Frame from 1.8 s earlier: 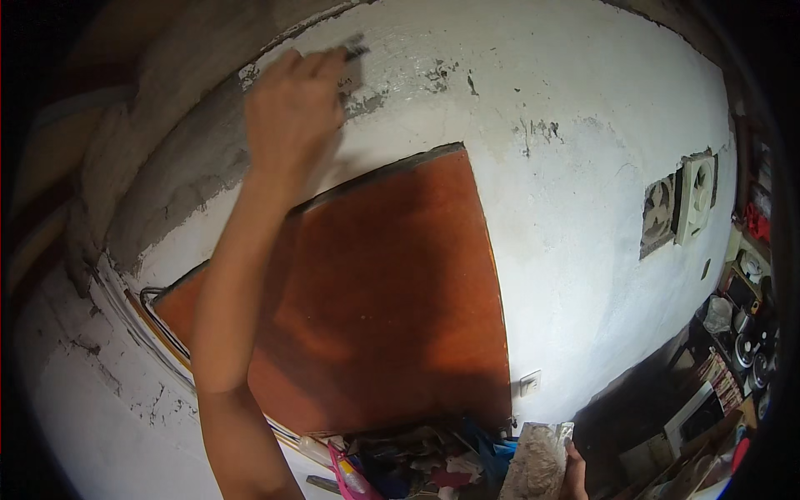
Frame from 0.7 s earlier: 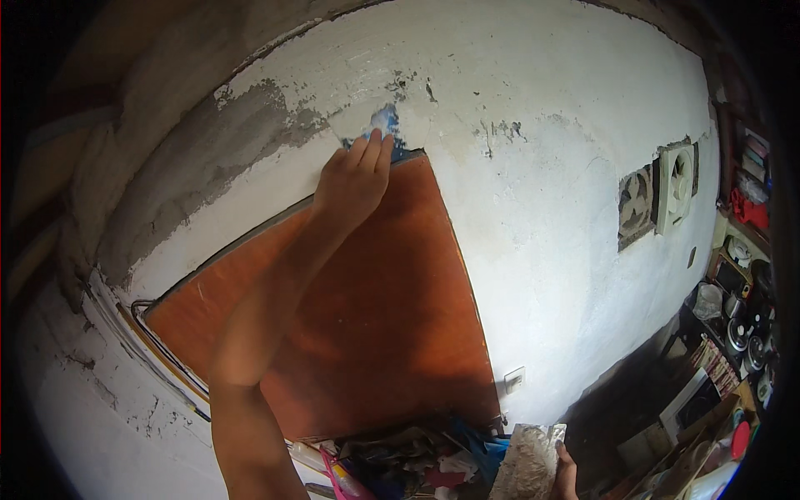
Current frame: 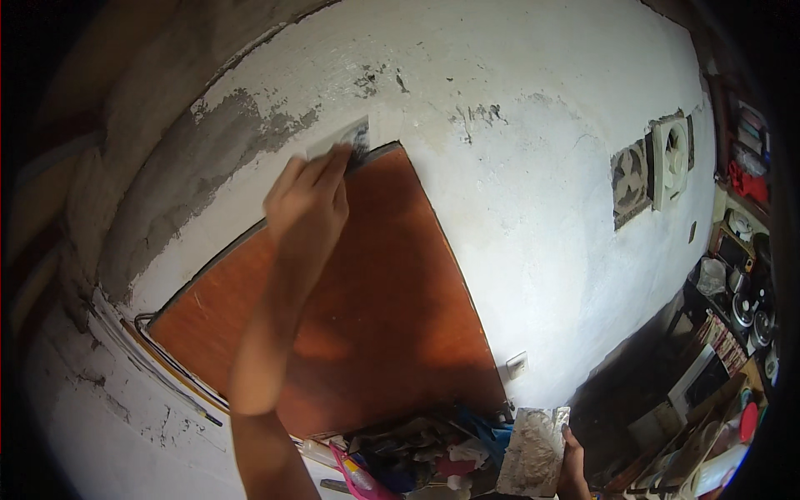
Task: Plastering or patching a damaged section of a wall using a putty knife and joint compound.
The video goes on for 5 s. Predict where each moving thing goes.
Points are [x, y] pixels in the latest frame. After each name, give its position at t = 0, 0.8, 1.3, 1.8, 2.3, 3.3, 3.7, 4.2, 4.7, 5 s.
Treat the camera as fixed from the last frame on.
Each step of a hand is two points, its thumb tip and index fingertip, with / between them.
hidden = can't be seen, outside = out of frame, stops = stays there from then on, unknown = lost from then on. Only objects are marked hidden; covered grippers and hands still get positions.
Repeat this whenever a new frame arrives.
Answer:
dark putty scraper: [349, 139] [493, 462] [491, 458] [496, 459] [492, 457] [484, 445] [480, 452] [475, 457] [392, 335] [197, 125]
rectangular board with joint compound: [534, 451] [547, 442] [536, 448] [536, 447] [532, 450] [529, 449] [527, 445] [522, 450] hidden hidden
left hand: [337, 174]/[344, 150] [474, 459]/[481, 437] [478, 453]/[482, 440] [482, 456]/[484, 452] [479, 452]/[483, 449] [468, 440]/[464, 442] [460, 452]/[461, 443] [456, 453]/[454, 440] [363, 362]/[361, 351] [204, 158]/[195, 154]

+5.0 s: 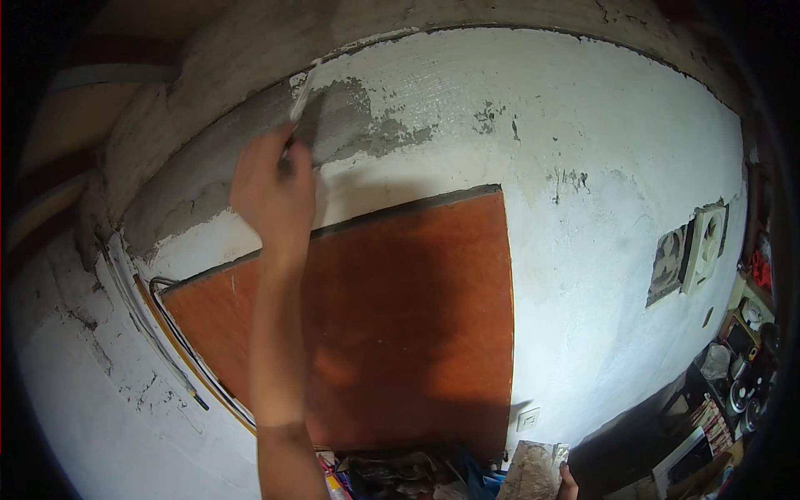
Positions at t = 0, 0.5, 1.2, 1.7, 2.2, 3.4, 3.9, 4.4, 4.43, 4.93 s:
dark putty scraper: [299, 110] [337, 97] [344, 100] [335, 74] [335, 70] [376, 111] [395, 112] [415, 105] [420, 115] [430, 103]
rectangular board with joint compound: hidden hidden hidden hidden [521, 471] [526, 479] [535, 480] stops
left hand: [296, 145]/[289, 138] [332, 126]/[338, 115] [333, 134]/[339, 123] [321, 110]/[327, 91] [325, 108]/[330, 94] [390, 151]/[391, 143] [406, 146]/[413, 140] [421, 143]/[428, 137] [427, 151]/[434, 145] [440, 134]/[446, 125]

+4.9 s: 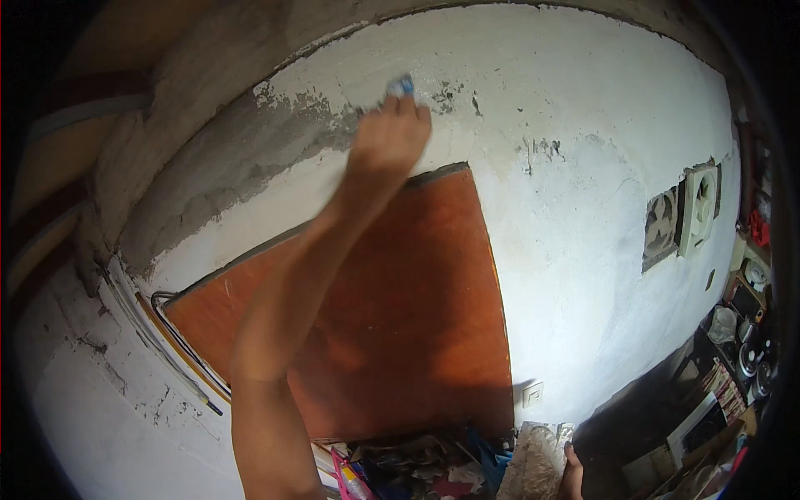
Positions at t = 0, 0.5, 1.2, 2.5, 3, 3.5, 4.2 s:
dark putty scraper: [391, 90] [399, 84] [403, 101] [424, 219] [459, 441] [470, 460] [486, 473]
rectangular board with joint compound: [540, 460] [541, 461] [539, 466] [542, 462] [527, 469] [523, 471] [524, 477]
left hand: [405, 119]/[409, 109] [411, 117]/[414, 110] [404, 132]/[405, 130] [413, 262]/[419, 254] [435, 443]/[432, 435] [452, 457]/[446, 453] [470, 474]/[470, 472]

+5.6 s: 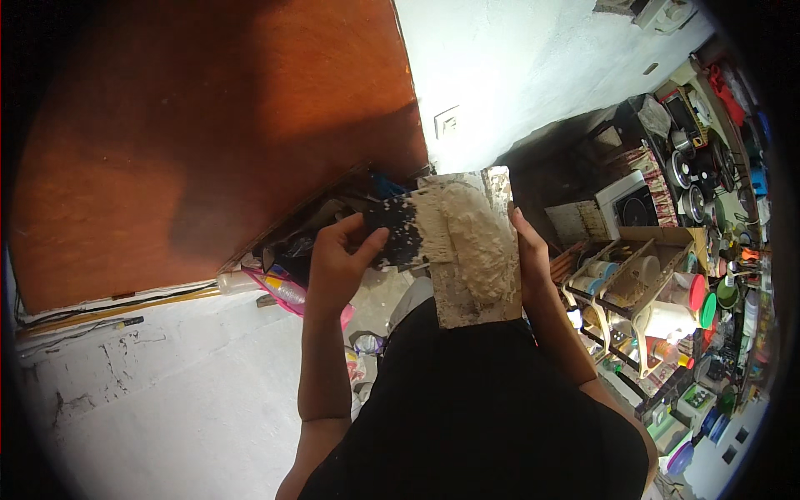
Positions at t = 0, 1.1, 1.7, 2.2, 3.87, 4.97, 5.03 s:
dark putty scraper: [408, 229] [433, 259] [425, 249] [431, 250] [431, 246] [193, 100] [102, 87]
rectangular board with joint compound: [471, 247] [478, 238] [483, 236] [484, 233] [476, 219] hidden hidden
left hand: [384, 231]/[386, 228] [406, 255]/[405, 260] [408, 250]/[404, 259] [414, 251]/[417, 250] [401, 245]/[400, 249] [175, 180]/[167, 155] [97, 184]/[85, 171]
right hand: [516, 208]/[482, 204] [527, 204]/[491, 196] [534, 204]/[502, 195] [537, 203]/[499, 195] [516, 192]/[483, 183] unknown

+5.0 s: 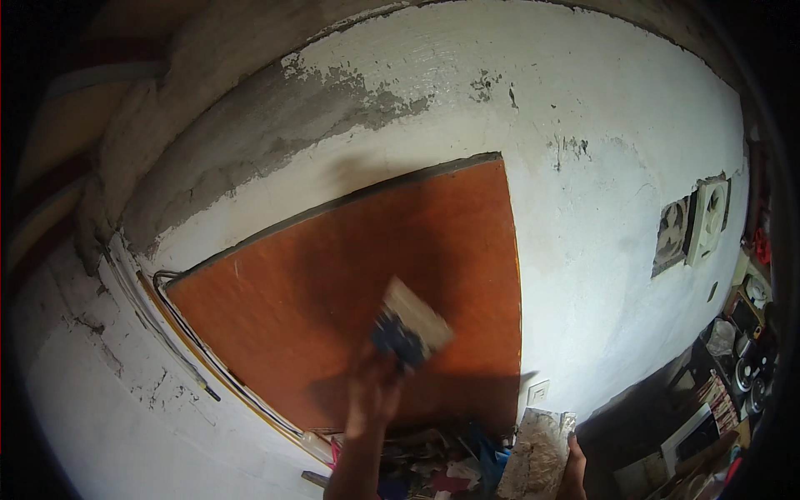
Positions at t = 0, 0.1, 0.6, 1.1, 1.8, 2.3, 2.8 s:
dark putty scraper: [410, 326] [377, 284] [324, 75] [322, 64] [334, 60] [385, 89] [321, 103]
left hand: [380, 360]/[380, 343] [350, 329]/[342, 313] [312, 116]/[326, 78] [317, 104]/[332, 68] [330, 109]/[352, 74] [386, 126]/[403, 101] [311, 140]/[327, 107]

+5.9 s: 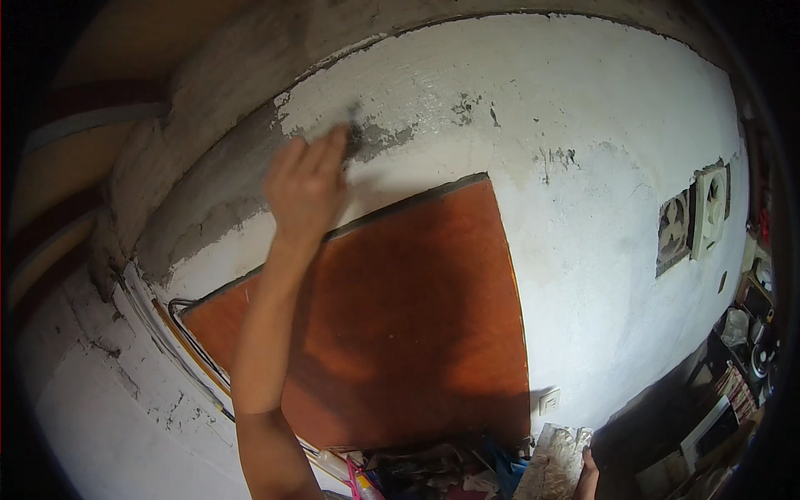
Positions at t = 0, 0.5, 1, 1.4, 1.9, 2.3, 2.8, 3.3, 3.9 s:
dark putty scraper: [341, 119] [350, 86] [362, 117] [380, 137] [402, 131] [417, 136] [410, 82] [418, 63] [508, 402]
left hand: [333, 162]/[343, 135] [342, 120]/[350, 95] [362, 149]/[375, 127] [379, 167]/[392, 147] [389, 168]/[401, 142] [401, 166]/[422, 150] [402, 118]/[415, 100] [417, 98]/[428, 78] [479, 403]/[475, 408]

